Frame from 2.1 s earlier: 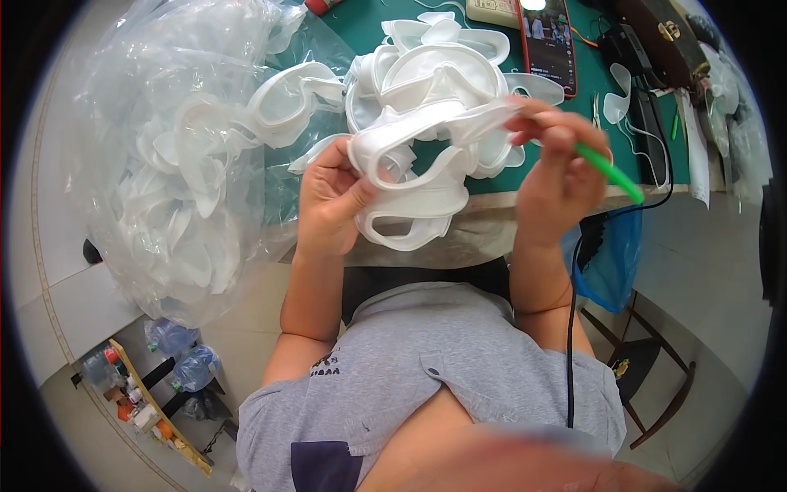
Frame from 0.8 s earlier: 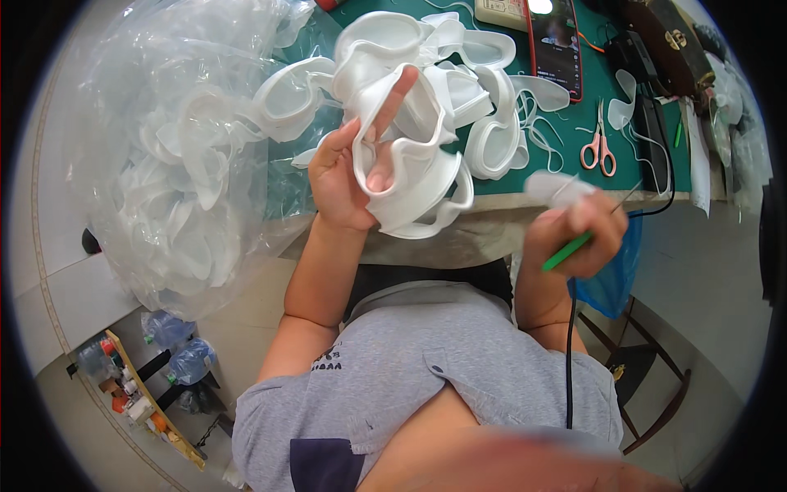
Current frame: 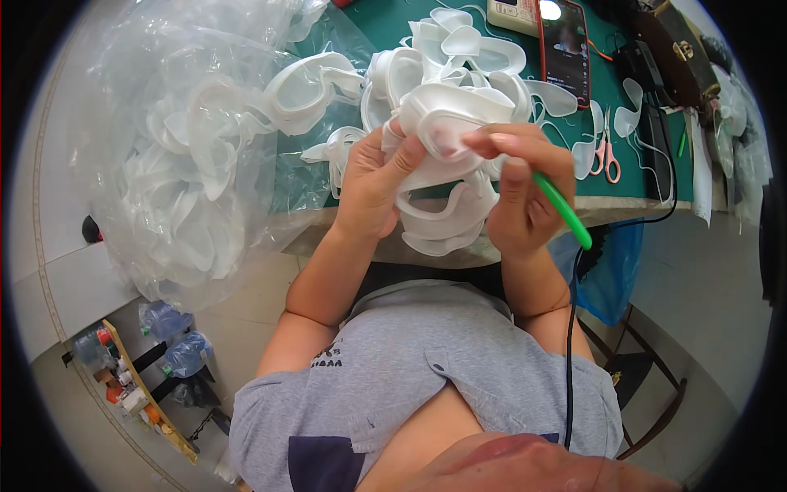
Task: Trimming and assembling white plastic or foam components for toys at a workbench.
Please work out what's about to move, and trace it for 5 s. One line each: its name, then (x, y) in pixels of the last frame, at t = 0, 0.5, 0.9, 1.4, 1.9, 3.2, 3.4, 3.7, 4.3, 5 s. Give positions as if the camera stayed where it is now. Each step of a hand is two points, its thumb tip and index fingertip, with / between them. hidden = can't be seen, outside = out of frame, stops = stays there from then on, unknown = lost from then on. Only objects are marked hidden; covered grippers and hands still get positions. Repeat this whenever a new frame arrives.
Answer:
green-handled trimming tool: (559, 207) (646, 192) (565, 168) (556, 218) (512, 223) (514, 209) (499, 219) (546, 213) (576, 208) (570, 289)
white goggle frame: (445, 121) (593, 115) (489, 163) (433, 143) (431, 142) (449, 169) (448, 180) (457, 185) (432, 159) (538, 276)
white goggle frame: (440, 191) (410, 164) (397, 155) hidden hidden (382, 146) stops
translucent lens-shaped plastic scrap: hidden hidden hidden hidden hidden hidden hidden (509, 160) (583, 137) (583, 137)
left hand: (413, 136)/(434, 121) (334, 101)/(379, 109) (380, 138)/(355, 93) (409, 143)/(406, 126) (412, 155)/(393, 138) (428, 169)/(457, 158) (427, 169)/(459, 159) (431, 175)/(464, 153) (370, 130)/(398, 131) (353, 216)/(341, 231)
right hand: (502, 164)/(501, 136) (659, 120)/(646, 102) (510, 133)/(508, 117) (489, 178)/(483, 155) (449, 188)/(460, 170) (478, 160)/(482, 143) (463, 168)/(472, 159) (526, 156)/(533, 145) (565, 166)/(557, 158) (546, 285)/(567, 288)

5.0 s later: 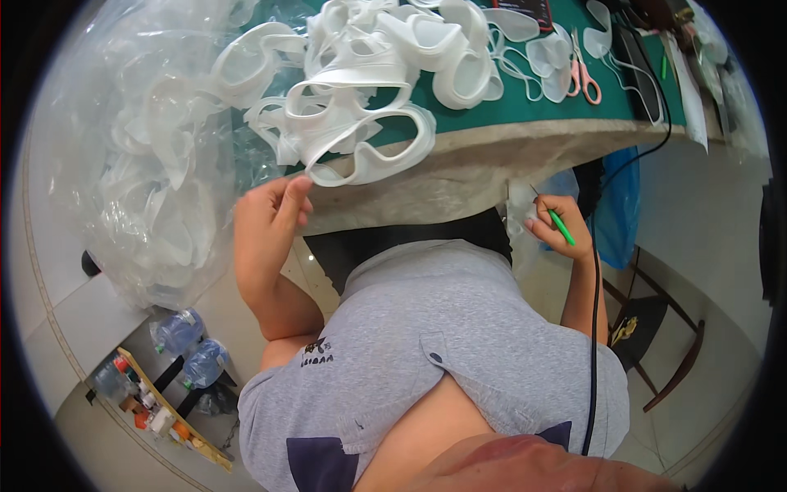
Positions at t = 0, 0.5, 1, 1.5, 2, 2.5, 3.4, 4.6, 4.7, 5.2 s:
green-handled trimming tool: (559, 225) (546, 237) (497, 264) (465, 222) (468, 231) (463, 211) (463, 148) (528, 145) (522, 156) (468, 204)
white goggle frame: (349, 98) (349, 98) (360, 125) (372, 172) stops
white goggle frame: (371, 148) (374, 172) (327, 228) (340, 227) (355, 237) (353, 233) (360, 214) (381, 192) (394, 179) (368, 182)
left hand: (307, 178)/(303, 198) (318, 185)/(320, 173) (343, 203)/(313, 174) (372, 212)/(336, 170) (392, 215)/(352, 173) (386, 207)/(344, 174) (366, 210)/(341, 165) (294, 171)/(314, 160) (358, 176)/(362, 157) (367, 172)/(373, 158)
right hand: (533, 224)/(556, 224) (535, 231)/(546, 229) (456, 241)/(447, 209) (392, 194)/(388, 193) (399, 202)/(394, 204) (398, 185)/(391, 185) (395, 147)/(390, 143) (472, 102)/(498, 110) (460, 114)/(491, 118) (410, 176)/(452, 166)

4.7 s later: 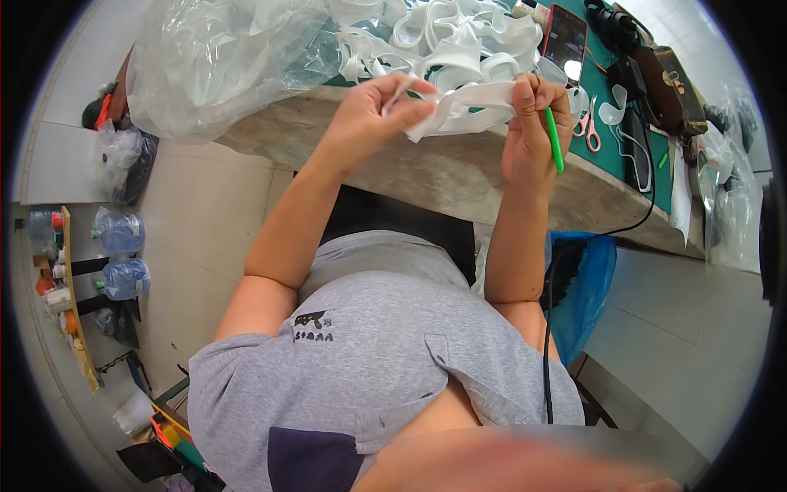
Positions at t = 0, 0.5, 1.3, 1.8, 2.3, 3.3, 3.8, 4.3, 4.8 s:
green-handled trimming tool: (553, 138) (502, 155) (467, 182) (509, 119) (542, 89) (549, 83) (553, 84) (547, 84) (511, 160)
white goggle frame: (450, 65) (450, 65) (450, 65) (444, 59) (473, 55) (481, 52) (481, 54) (472, 49) (486, 89)
white goggle frame: (455, 108) (437, 96) (414, 132) (431, 128) (416, 114) (433, 99) (371, 84) (353, 79) (407, 123)
left hand: (422, 101)/(427, 98) (431, 101)/(435, 102) (404, 77)/(429, 94) (420, 107)/(432, 103) (415, 79)/(398, 55) (437, 97)/(420, 91) (342, 69)/(352, 62) (304, 60)/(315, 48) (381, 86)/(400, 80)
right hand: (523, 87)/(540, 103) (469, 111)/(503, 118) (439, 144)/(454, 149) (471, 85)/(496, 101) (510, 48)/(524, 69) (515, 37)/(529, 60) (526, 41)/(539, 62) (522, 43)/(534, 67) (469, 110)/(493, 135)

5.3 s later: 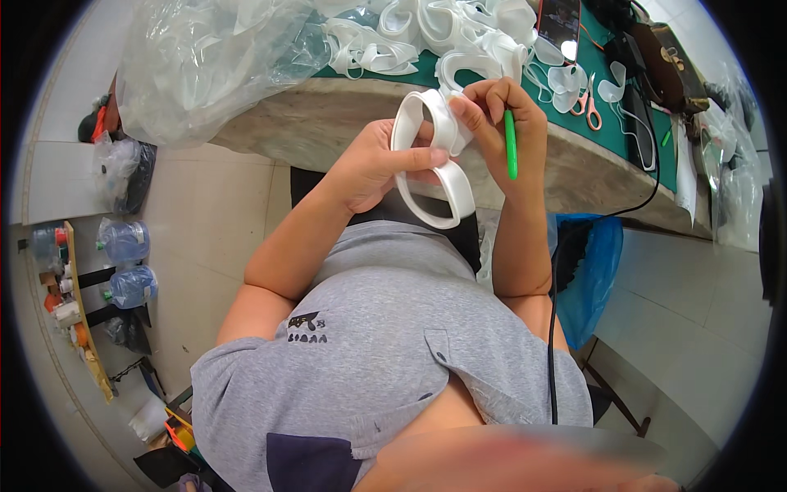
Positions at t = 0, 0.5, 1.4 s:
green-handled trimming tool: (510, 143) (602, 154) (503, 217)
pink scissors: (588, 103) (588, 100) (485, 191)
white goggle frame: (432, 157) (435, 155) (434, 125)
left hand: (443, 150)/(449, 139) (438, 148)/(443, 143) (443, 134)/(438, 125)
right hand: (457, 102)/(494, 118) (598, 105)/(595, 96) (487, 199)/(498, 170)

